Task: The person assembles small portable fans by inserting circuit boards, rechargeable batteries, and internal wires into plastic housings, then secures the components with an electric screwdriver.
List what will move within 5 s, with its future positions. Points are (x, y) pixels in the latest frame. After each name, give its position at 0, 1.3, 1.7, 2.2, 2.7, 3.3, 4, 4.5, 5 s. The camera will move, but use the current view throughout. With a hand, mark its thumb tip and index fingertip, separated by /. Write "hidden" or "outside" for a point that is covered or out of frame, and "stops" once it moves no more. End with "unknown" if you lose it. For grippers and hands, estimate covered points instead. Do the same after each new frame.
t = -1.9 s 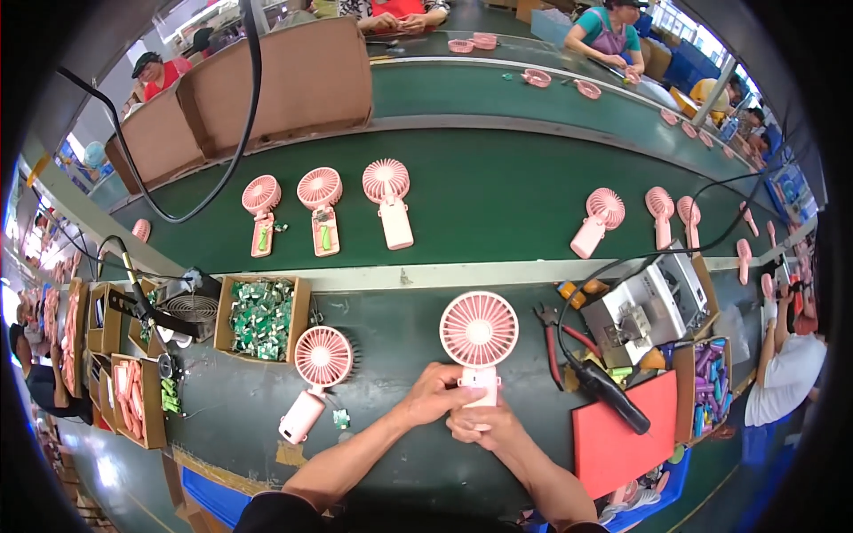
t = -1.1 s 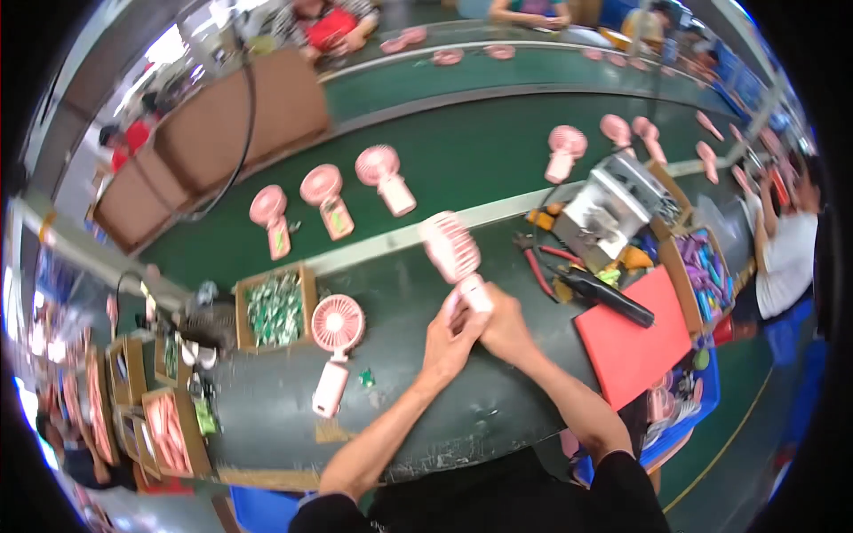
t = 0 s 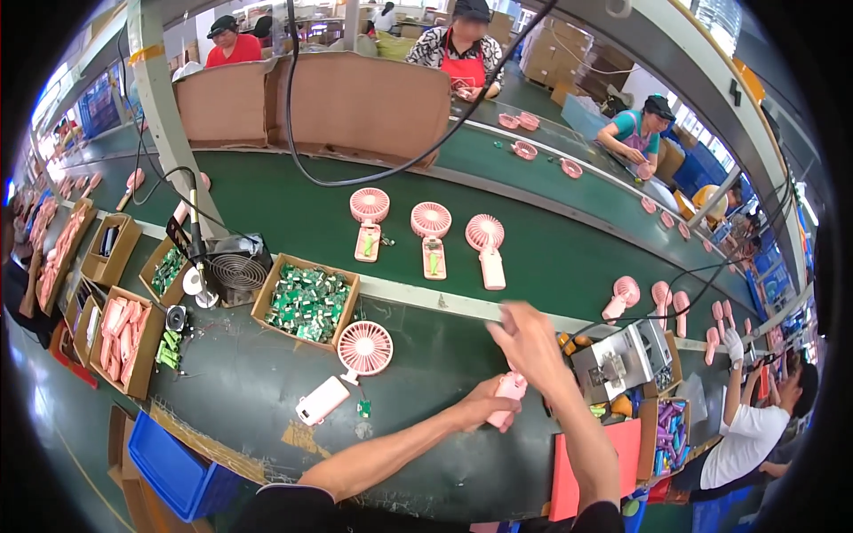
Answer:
pink handheld fan with closed handle: (510, 389) (532, 401) (556, 373) (537, 390) (547, 380) (534, 374) (524, 373) stops
pink fan with open handle and green battery: (368, 221) (368, 221) (406, 223) (428, 274) (421, 315) (412, 337) stops
black electric screwdriver: (592, 427) (592, 427) (592, 427) (592, 427) (592, 427) (592, 427) (583, 419) (633, 396) (666, 365)
left hand: (520, 405)/(523, 389) (534, 420)/(543, 404) (535, 421)/(546, 406) (533, 421)/(541, 403) (533, 411)/(530, 420) (520, 416)/(528, 398) (519, 410)/(522, 392) stops
right hand: (492, 330)/(506, 315) (418, 270)/(428, 242) (415, 263)/(418, 232) (446, 315)/(450, 292) (428, 360)/(426, 322) (414, 395)/(416, 358) (580, 437)/(592, 419) (630, 395)/(630, 376) (705, 360)/(678, 321)

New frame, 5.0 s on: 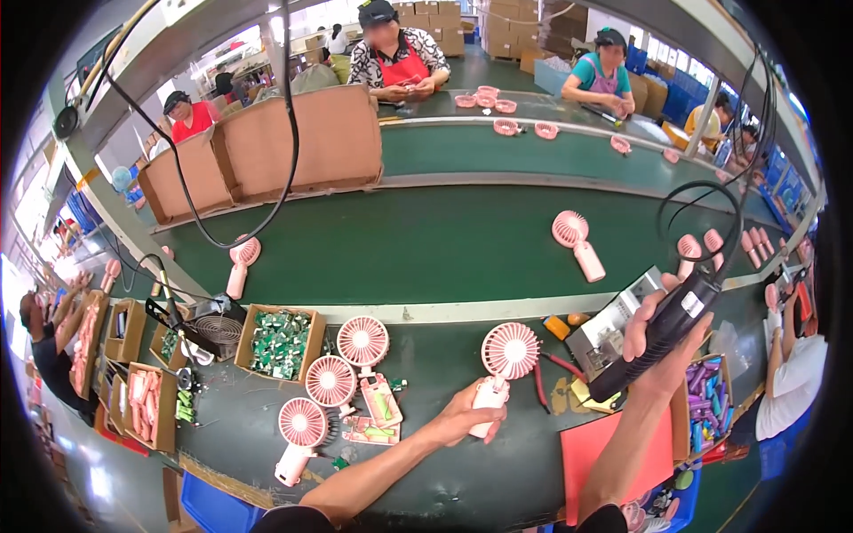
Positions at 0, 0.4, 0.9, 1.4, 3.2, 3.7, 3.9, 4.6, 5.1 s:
black electric screwdriver: (660, 336) (690, 316) (672, 308) (640, 328) (589, 339) (588, 345) (636, 335) (666, 306) (605, 334)
left hand: (503, 412)/(505, 394) (500, 402)/(499, 378) (516, 406)/(515, 381) (516, 402)/(517, 379) (519, 403)/(517, 384) (520, 405)/(520, 384) (511, 404)/(510, 382) (514, 409)/(513, 383) (523, 410)/(524, 388)
right hand: (712, 317)/(666, 275) (726, 327)/(697, 262) (647, 295)/(666, 281) (655, 317)/(641, 283) (547, 343)/(568, 323) (546, 349)/(570, 320) (579, 345)/(606, 311) (647, 287)/(655, 283) (600, 350)/(605, 301)

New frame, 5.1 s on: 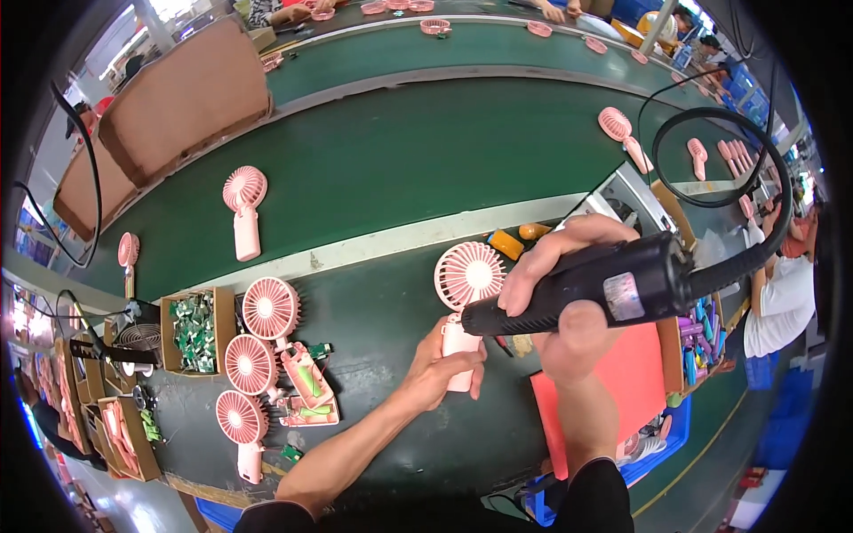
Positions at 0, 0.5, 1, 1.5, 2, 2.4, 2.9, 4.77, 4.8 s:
pink handheld fan with closed handle: (465, 301) (463, 295) (493, 294) (494, 293) (472, 259) (467, 267) (481, 284) (390, 138) (390, 138)
black electric screwdriver: (584, 289) (546, 284) (530, 309) (558, 351) (564, 278) (532, 309) (550, 347) stops
left hand: (479, 357)/(476, 325) (477, 356)/(474, 323) (489, 355)/(484, 336) (490, 351)/(490, 319) (443, 310)/(460, 295) (445, 349)/(424, 306) (443, 400)/(408, 347) (454, 402)/(450, 380) (453, 401)/(449, 380)
right hand: (575, 312)/(574, 216) (481, 304)/(541, 216) (494, 308)/(533, 253) (551, 393)/(576, 283) (544, 259)/(551, 218) (531, 331)/(552, 305) (430, 362)/(425, 346) (338, 201)/(350, 182) (340, 204)/(351, 180)

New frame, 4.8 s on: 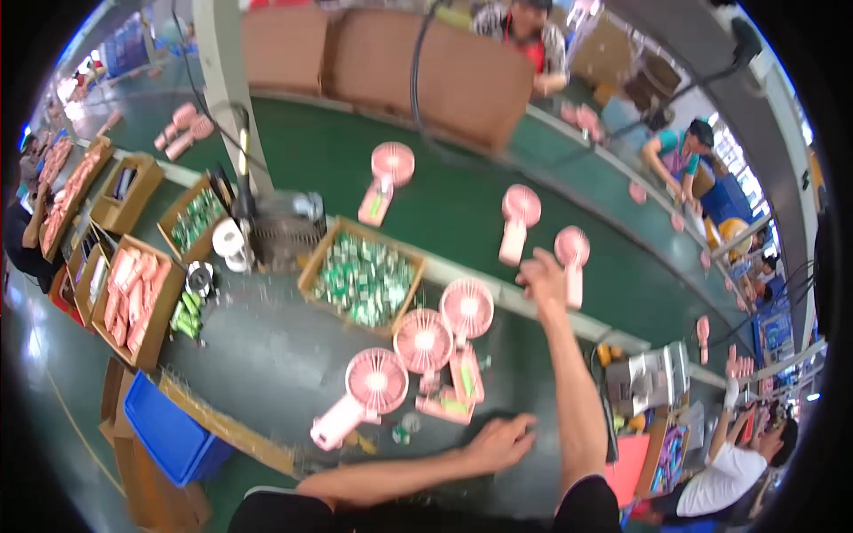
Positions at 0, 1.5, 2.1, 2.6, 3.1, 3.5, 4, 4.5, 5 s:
pink fan with open handle and green battery: (386, 180) (421, 186) (537, 333) (530, 418) (531, 427) (532, 424) (526, 435) stops
left hand: (531, 437)/(532, 422) (421, 204)/(409, 198) (514, 336)/(497, 322) (502, 438)/(485, 407) (499, 430)/(496, 436) stops
right hand: (525, 266)/(531, 253) (481, 389)/(487, 372) (549, 362)/(551, 349) (530, 380)/(541, 365) (522, 390)/(529, 374) (519, 391)/(526, 374) (516, 396)/(524, 378) stops

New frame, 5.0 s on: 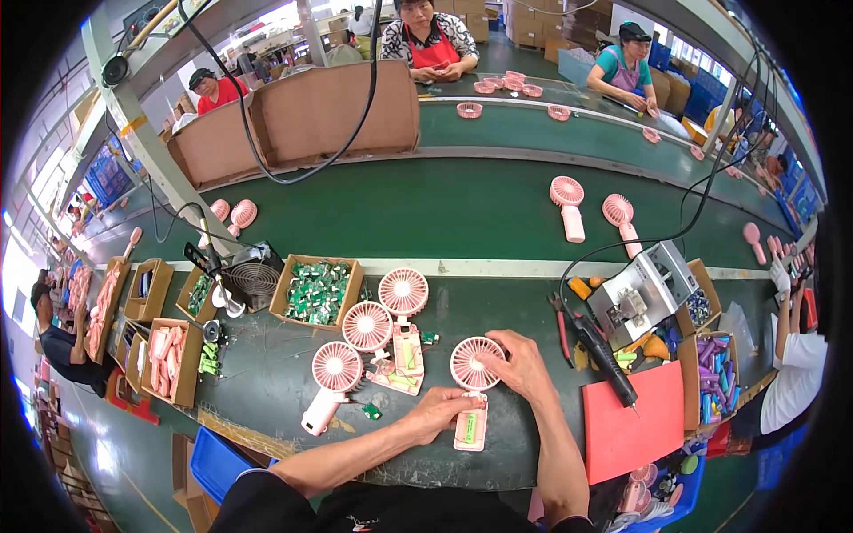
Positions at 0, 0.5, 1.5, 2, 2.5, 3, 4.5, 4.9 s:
right hand: (480, 357)/(492, 338) (480, 357)/(491, 339) (478, 357)/(490, 338) (477, 358)/(489, 339) (478, 356)/(490, 338) (478, 358)/(488, 341) (490, 409)/(487, 401) (497, 405)/(498, 393)

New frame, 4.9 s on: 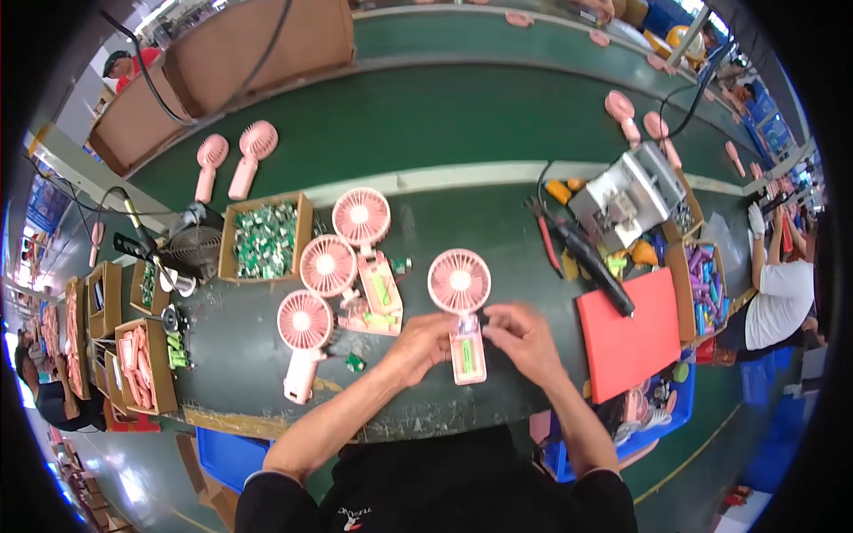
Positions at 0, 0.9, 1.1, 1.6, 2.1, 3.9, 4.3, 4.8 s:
pink fan with open handle and green battery: (462, 310) (465, 311) (467, 309) (464, 313) (471, 307) (443, 298) (448, 302) (462, 304)
left hand: (457, 318)/(468, 322) (449, 308)/(471, 327) (451, 308)/(470, 325) (455, 329)/(458, 315) (471, 355)/(469, 336) (462, 346)/(463, 326) (466, 339)/(468, 327) (472, 330)/(468, 322)
right hand: (489, 332)/(488, 318) (468, 339)/(467, 326) (473, 335)/(472, 322) (490, 339)/(491, 333) (491, 340)/(492, 336) (483, 340)/(483, 330) (482, 338)/(483, 329) (544, 254)/(547, 241)

